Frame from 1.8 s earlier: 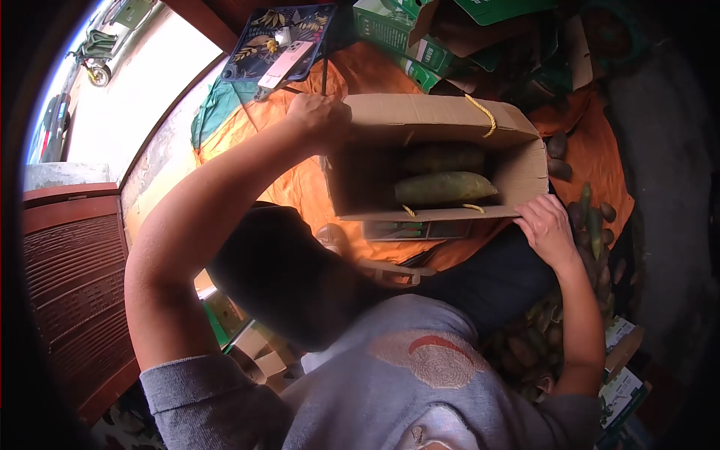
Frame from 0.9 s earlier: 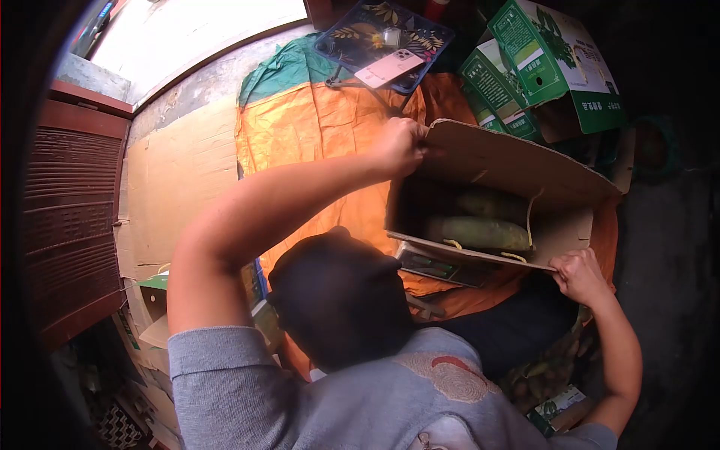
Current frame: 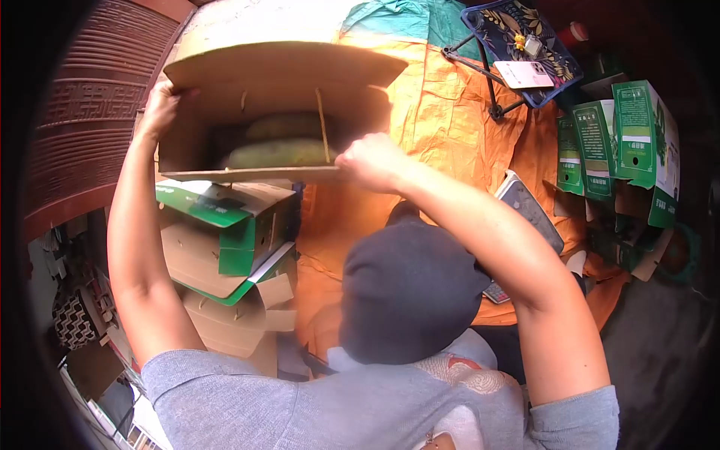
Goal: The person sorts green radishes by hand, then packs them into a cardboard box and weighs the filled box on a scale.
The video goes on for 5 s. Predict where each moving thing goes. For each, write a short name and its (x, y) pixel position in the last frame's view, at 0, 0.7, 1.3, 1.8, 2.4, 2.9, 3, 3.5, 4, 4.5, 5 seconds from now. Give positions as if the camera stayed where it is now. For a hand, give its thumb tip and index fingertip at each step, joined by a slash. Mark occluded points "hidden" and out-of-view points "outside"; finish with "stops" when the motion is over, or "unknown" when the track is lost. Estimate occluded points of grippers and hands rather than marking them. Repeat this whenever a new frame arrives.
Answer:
cardboard box with yellow rope handles: (276, 118) (290, 151) (253, 142) (225, 144) (329, 188) stops
green and white cardboard radish box: (647, 146) (647, 146) (647, 146) (649, 169) (670, 224) (602, 247) (589, 251) (572, 276) (566, 290) (561, 291) (560, 289)
left hand: (197, 90)/(200, 82) (232, 87)/(230, 60) (351, 169)/(348, 155) (324, 162)/(322, 141) (521, 109)/(537, 84) (618, 206)/(655, 172) (597, 219)/(630, 212) (550, 283)/(562, 292) (542, 294)/(554, 307) (539, 298)/(549, 311) (598, 262)/(612, 264)
right hand: (356, 180)/(359, 177) (550, 245)/(548, 236) (546, 261)/(547, 250) (661, 215)/(656, 209) (693, 280)/(695, 269) (649, 321)/(654, 307) (631, 324)/(636, 309) (585, 348)/(588, 339) (578, 359)/(580, 350) (573, 362)/(578, 351) (562, 399)/(572, 395)

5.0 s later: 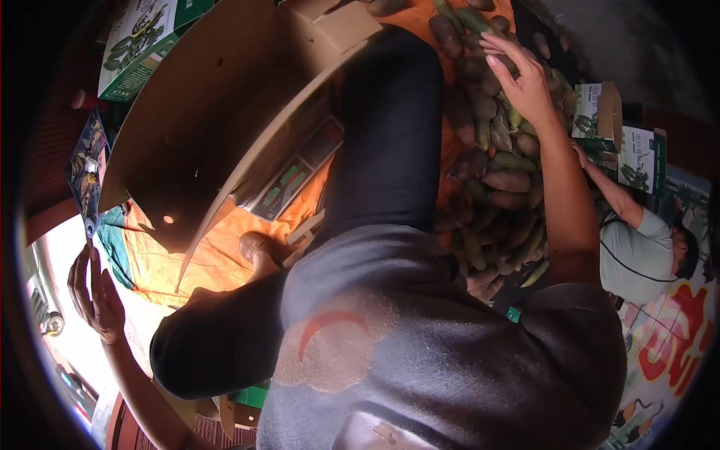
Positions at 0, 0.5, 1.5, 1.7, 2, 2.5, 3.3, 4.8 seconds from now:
long green radish: hidden hidden hidden (530, 161) outside (211, 167) hidden hidden
left hand: (99, 270)/(90, 250) (107, 286)/(104, 268) (88, 269)/(81, 257) (97, 206)/(64, 192) (121, 198)/(66, 188) (119, 223)/(81, 184) (106, 204)/(76, 185) (94, 304)/(84, 291)
right hand: (491, 62)/(486, 39) (516, 189)/(514, 182) (471, 225)/(488, 213) (512, 165)/(530, 157) outside (229, 161)/(203, 161) (172, 81)/(188, 76) (444, 212)/(453, 193)

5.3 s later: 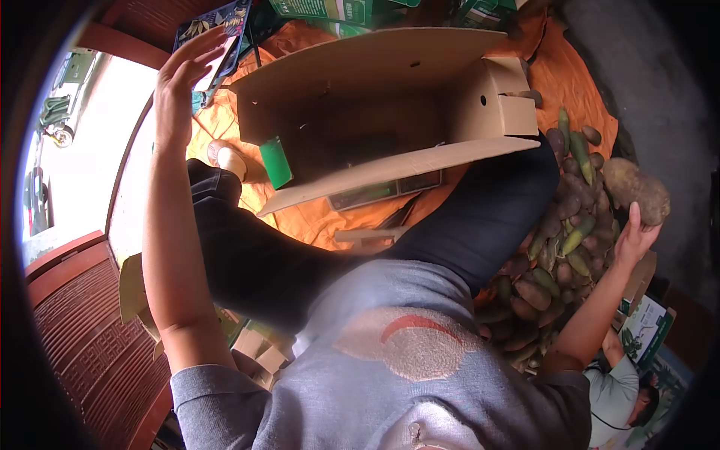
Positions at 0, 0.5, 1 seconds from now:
stubby dirt-covered radish: (637, 191) (364, 120) hidden
left hand: (197, 59)/(219, 32) (260, 75)/(268, 63) (264, 71)/(272, 61)
right hand: (631, 204)/(649, 192) (380, 135)/(363, 98) (331, 148)/(318, 127)

